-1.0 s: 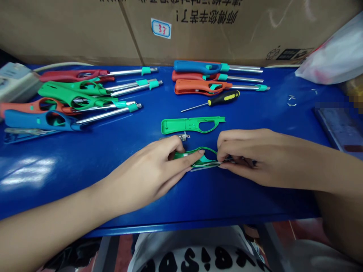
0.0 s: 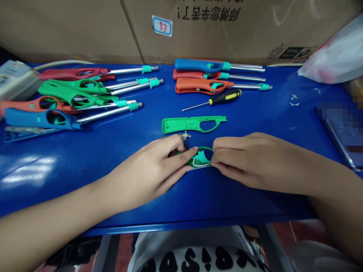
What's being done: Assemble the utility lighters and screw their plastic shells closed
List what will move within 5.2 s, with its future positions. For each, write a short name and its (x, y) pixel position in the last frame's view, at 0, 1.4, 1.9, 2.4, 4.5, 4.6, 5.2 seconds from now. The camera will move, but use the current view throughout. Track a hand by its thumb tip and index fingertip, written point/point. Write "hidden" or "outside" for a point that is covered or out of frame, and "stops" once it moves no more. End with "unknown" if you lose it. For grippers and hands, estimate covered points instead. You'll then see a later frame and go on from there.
right hand: (218, 165)/(223, 170) (230, 161)/(224, 164) (235, 154)/(230, 159) (236, 158)/(228, 166) (225, 159)/(214, 165) (229, 159)/(217, 165) unknown

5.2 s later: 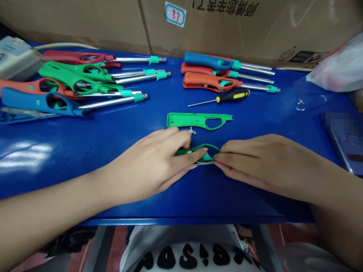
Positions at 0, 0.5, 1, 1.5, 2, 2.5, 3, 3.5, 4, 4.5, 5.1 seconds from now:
clear fuel tank with valve: (187, 132) (187, 132) (187, 132) (177, 132) (175, 129) (182, 133) (182, 150) stops
left hand: (193, 166)/(207, 151) (194, 167)/(206, 155) (193, 168)/(197, 163) (179, 136)/(177, 130) (177, 132)/(184, 122) (185, 139)/(191, 143) (190, 155)/(203, 151) (190, 154)/(205, 151) (190, 155)/(205, 150) (192, 157)/(207, 151) (192, 158)/(207, 152)

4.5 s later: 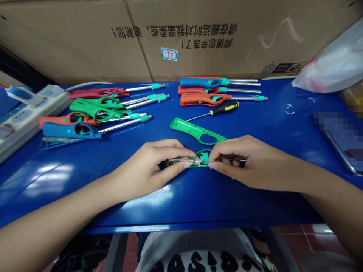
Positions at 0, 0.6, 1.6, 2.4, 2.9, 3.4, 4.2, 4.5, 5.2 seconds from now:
left hand: (191, 165)/(204, 159) (191, 166)/(204, 160) (191, 165)/(203, 159) (190, 162)/(202, 156) (191, 163)/(203, 158) (192, 162)/(203, 157) (193, 162)/(199, 153) stops
right hand: (213, 164)/(214, 173) (212, 164)/(214, 172) (212, 163)/(213, 171) (209, 161)/(209, 168) (207, 161)/(207, 168) (206, 159)/(207, 166) (203, 157)/(202, 162) stops

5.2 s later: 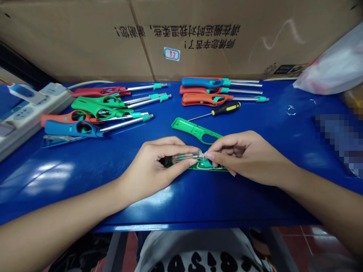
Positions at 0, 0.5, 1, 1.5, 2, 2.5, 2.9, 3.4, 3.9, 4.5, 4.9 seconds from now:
green lighter body with teal trigger and metal tube: (206, 163) (206, 163) (205, 161) (206, 160) (206, 159) (205, 159) (205, 159) (205, 156) (207, 156) stops
clear fuel tank with valve: (185, 157) (184, 157) (180, 163) (180, 162) (180, 162) (182, 160) (182, 159) (183, 159) (185, 159) stops
left hand: (194, 161)/(201, 151) (193, 162)/(202, 154) (186, 168)/(194, 165) (187, 165)/(193, 163) (188, 164)/(194, 163) (191, 172)/(204, 165) (192, 170)/(203, 166) (188, 165)/(198, 160) (179, 161)/(187, 159) (180, 165)/(186, 156) (188, 168)/(203, 160)
right hand: (205, 155)/(206, 162) (208, 155)/(207, 159) (224, 167)/(224, 161) (219, 165)/(222, 161) (220, 161)/(222, 160) (220, 163)/(221, 163) (221, 160)/(218, 160) (225, 156)/(221, 157) (229, 156)/(223, 157) (229, 155)/(224, 156) (216, 156)/(216, 160)

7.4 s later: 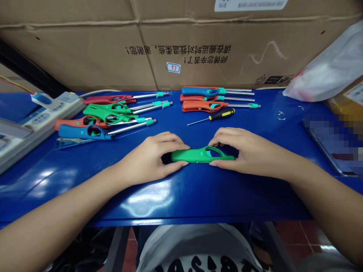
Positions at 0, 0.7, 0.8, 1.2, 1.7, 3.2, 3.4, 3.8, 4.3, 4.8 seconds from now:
green lighter body with teal trigger and metal tube: (205, 160) (206, 163) (206, 163) (206, 163) (205, 164) (199, 154) (199, 154) (202, 151) stops
green plastic shell cover: (202, 155) (203, 158) (203, 158) (203, 158) (203, 160) (195, 150) (195, 149) (194, 138) stops
left hand: (185, 161)/(193, 151) (189, 166)/(194, 154) (189, 167)/(195, 154) (189, 167)/(195, 156) (188, 167)/(194, 157) (182, 158)/(185, 148) (183, 158)/(186, 148) (181, 146)/(182, 136) (181, 145)/(186, 139) (187, 159)/(199, 154)
right hand: (213, 164)/(210, 151) (216, 164)/(216, 155) (217, 164)/(217, 156) (215, 166)/(216, 156) (215, 168)/(217, 158) (225, 153)/(227, 155) (226, 152)/(225, 153) (224, 141)/(220, 141) (219, 146)/(214, 145) (216, 156)/(211, 160)

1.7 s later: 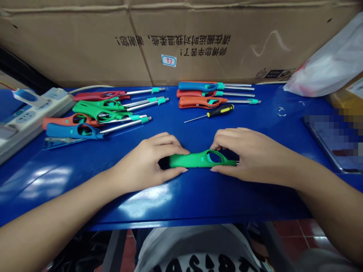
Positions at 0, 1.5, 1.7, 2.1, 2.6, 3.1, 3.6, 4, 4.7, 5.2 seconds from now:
green lighter body with teal trigger and metal tube: (203, 164) (197, 154) (197, 153) (199, 150) stops
green plastic shell cover: (201, 159) (193, 149) (193, 148) (191, 136) stops
left hand: (186, 167)/(191, 157) (179, 158)/(182, 147) (180, 158)/(183, 147) (178, 146)/(179, 134) (177, 144)/(183, 138) (184, 159)/(197, 154) (181, 159)/(197, 153) (181, 154)/(187, 149) stops
right hand: (213, 167)/(216, 157) (224, 152)/(226, 153) (225, 151)/(224, 152) (223, 139)/(219, 139) (217, 145)/(213, 144) (215, 155)/(210, 159) (214, 152)/(208, 155) (215, 146)/(211, 147) (224, 145)/(224, 148) (217, 154)/(209, 153)

